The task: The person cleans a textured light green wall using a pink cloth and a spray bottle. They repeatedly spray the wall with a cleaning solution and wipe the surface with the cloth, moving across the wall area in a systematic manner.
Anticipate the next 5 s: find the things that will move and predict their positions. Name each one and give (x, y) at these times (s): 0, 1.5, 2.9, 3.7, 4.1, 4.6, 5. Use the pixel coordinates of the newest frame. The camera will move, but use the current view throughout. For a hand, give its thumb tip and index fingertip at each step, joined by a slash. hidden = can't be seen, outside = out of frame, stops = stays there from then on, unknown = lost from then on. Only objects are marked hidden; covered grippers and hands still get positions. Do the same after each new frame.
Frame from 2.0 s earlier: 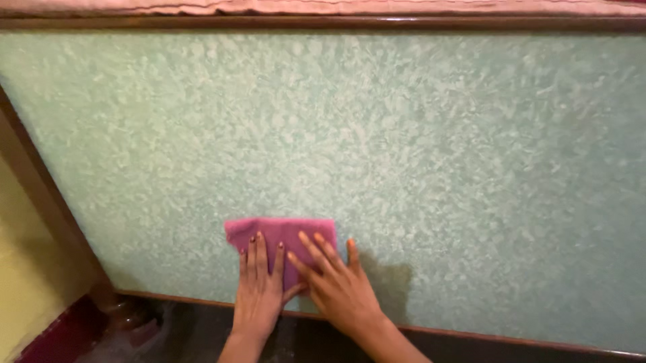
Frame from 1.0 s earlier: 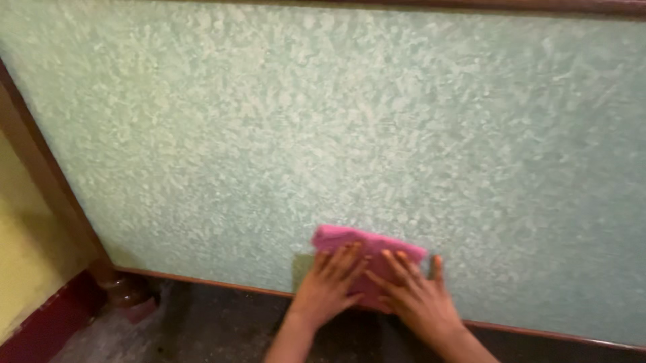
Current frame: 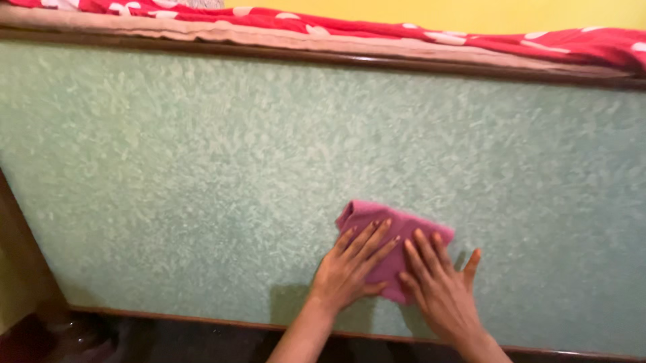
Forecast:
pink cleaning cloth: (393, 249) (256, 180) (262, 215) (371, 244) (339, 195) (358, 268) (406, 281)
left hand: (385, 286)/(395, 235) (268, 225)/(245, 162) (269, 257)/(253, 198) (380, 282)/(385, 227) (345, 244)/(342, 178) (362, 308)/(362, 255) (404, 315)/(421, 268)
right hand: (405, 277)/(411, 241) (267, 215)/(265, 174) (275, 251)/(270, 212) (387, 282)/(385, 242) (352, 241)/(350, 195) (382, 306)/(376, 266) (424, 317)/(426, 271)

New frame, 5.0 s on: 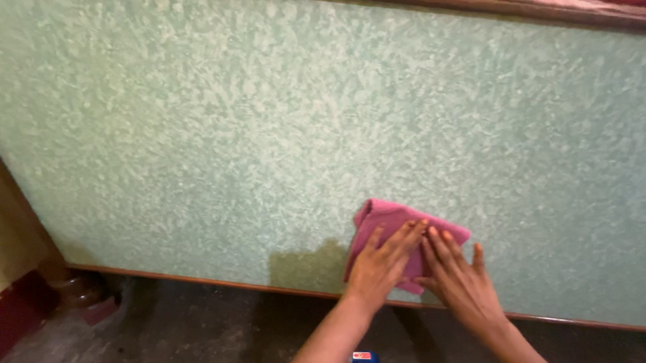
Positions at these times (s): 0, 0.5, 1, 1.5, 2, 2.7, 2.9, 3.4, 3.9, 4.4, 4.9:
pink cleaning cloth: (404, 246) (254, 259) (290, 261) (311, 244) (339, 168) (323, 100) (338, 98) (484, 131) (206, 96) (506, 116) (293, 99)
clear spray bottle with blue trigger head: (363, 359) (363, 359) (363, 359) outside (474, 236) (520, 178) (535, 166) (587, 163) (539, 159) (600, 146) (538, 175)
left hand: (399, 279)/(420, 233) (269, 290)/(260, 239) (321, 292)/(291, 240) (339, 276)/(325, 219) (385, 206)/(352, 128) (373, 93)/(332, 44) (393, 93)/(352, 39) (495, 181)/(550, 124) (251, 66)/(174, 53) (541, 153)/(565, 103) (350, 105)/(298, 58)
right hand: (420, 282)/(426, 236) (290, 282)/(270, 249) outside/(349, 311) outside/(367, 339) (492, 172)/(476, 163) (505, 118)/(505, 129) (532, 99)/(526, 109) (587, 105)/(571, 110) (534, 104)/(519, 108) (604, 85)/(590, 86) (530, 116)/(516, 120)

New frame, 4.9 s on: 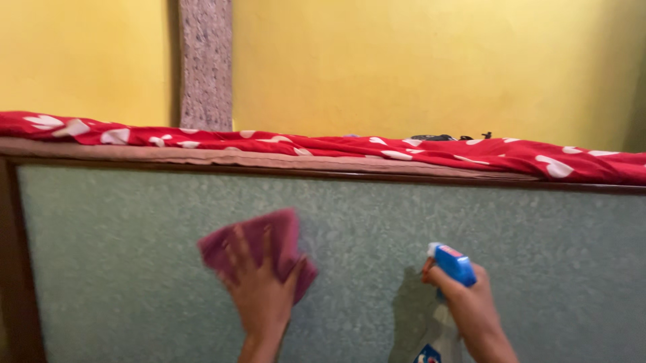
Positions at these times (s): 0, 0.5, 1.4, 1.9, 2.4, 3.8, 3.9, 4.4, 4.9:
pink cleaning cloth: (259, 258) (232, 304) (298, 249) (296, 353) (249, 276) (304, 296) (277, 291) (195, 353) (319, 331)
clear spray bottle with blue trigger head: (444, 319) (371, 317) (417, 322) (383, 325) (388, 335) (358, 339) (357, 340) (350, 347) (354, 339)
left hand: (304, 261)/(265, 229) (270, 310)/(244, 271) (331, 265)/(318, 224) (325, 355)/(308, 314) (288, 270)/(257, 241) (331, 324)/(331, 283) (304, 315)/(296, 275) (240, 346)/(207, 315) outside/(350, 348)
right hand: (431, 269)/(425, 271) (362, 273)/(359, 279) (405, 279)/(401, 283) (371, 283)/(367, 286) (376, 291)/(371, 295) (351, 298)/(348, 297) (349, 302)/(344, 302) (339, 310)/(337, 314) (346, 304)/(342, 304)

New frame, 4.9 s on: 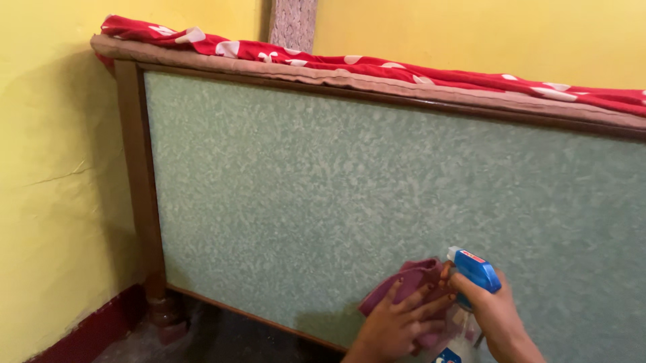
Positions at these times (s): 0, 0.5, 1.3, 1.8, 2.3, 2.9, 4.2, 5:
pink cleaning cloth: (409, 297) (283, 306) (446, 327) (292, 274) (356, 297) (363, 211) (264, 187) (261, 212)
clear spray bottle with blue trigger head: (465, 319) (434, 329) (500, 333) (469, 334) (472, 332) (540, 338) (391, 259) (306, 218)
left hand: (427, 341)/(444, 322) (306, 329)/(302, 291) outside/(481, 352) (322, 301)/(317, 257) (371, 347)/(386, 302) (405, 226)/(390, 182) (297, 192)/(276, 157) (306, 224)/(298, 189)
right hand: (454, 278)/(446, 277) (421, 296)/(415, 295) (482, 299)/(477, 293) (454, 296)/(448, 298) (459, 287)/(453, 292) (529, 279)/(520, 282) (380, 199)/(379, 205) (296, 171)/(296, 179)

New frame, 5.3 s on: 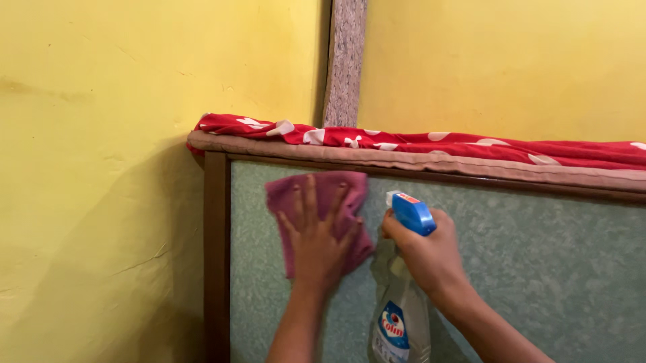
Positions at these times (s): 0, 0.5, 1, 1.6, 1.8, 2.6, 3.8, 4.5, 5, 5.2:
pink cleaning cloth: (319, 222) (257, 354) outside (327, 328) (282, 349) (266, 350) outside (589, 345) outside (569, 351)
clear spray bottle with blue trigger head: (402, 285) (358, 362) outside outside outside outside outside hidden hidden hidden
left hand: (359, 223)/(341, 186) (276, 344)/(234, 335) outside/(249, 361) (369, 324)/(339, 287) (310, 336)/(269, 319) (289, 333)/(249, 322) outside outside/(623, 305) outside outside/(574, 326)
right hand: (388, 223)/(387, 230) (340, 330)/(346, 339) (350, 360)/outside outside outside outside outside outside outside outside/(591, 338)

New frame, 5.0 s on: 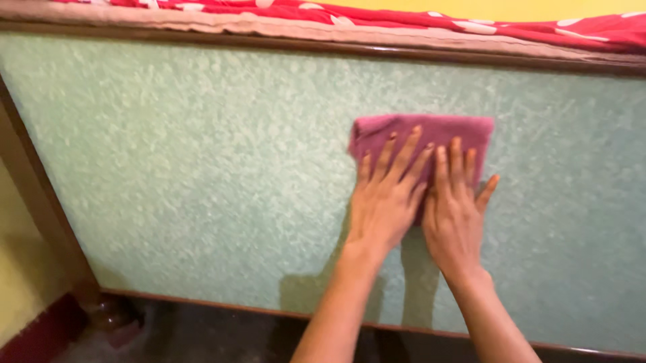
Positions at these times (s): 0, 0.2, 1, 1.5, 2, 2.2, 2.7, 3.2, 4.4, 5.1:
pink cleaning cloth: (420, 166) (371, 179) (407, 226) (357, 249) (320, 267) (367, 270) (352, 288) (348, 298) (327, 286) (372, 202)
left hand: (425, 184)/(428, 145) (379, 204)/(375, 159) (408, 267)/(411, 209) (352, 288)/(346, 225) (322, 301)/(307, 245) (372, 307)/(357, 254) (346, 321)/(339, 270) (345, 330)/(338, 279) (334, 318)/(318, 266) (375, 238)/(363, 183)
right hand: (432, 191)/(440, 149) (386, 205)/(385, 166) (412, 257)/(422, 211) (355, 281)/(357, 225) (335, 291)/(323, 250) (386, 304)/(377, 266) (365, 315)/(354, 276) (374, 321)/(352, 287) (357, 308)/(331, 272) (387, 226)/(376, 186)

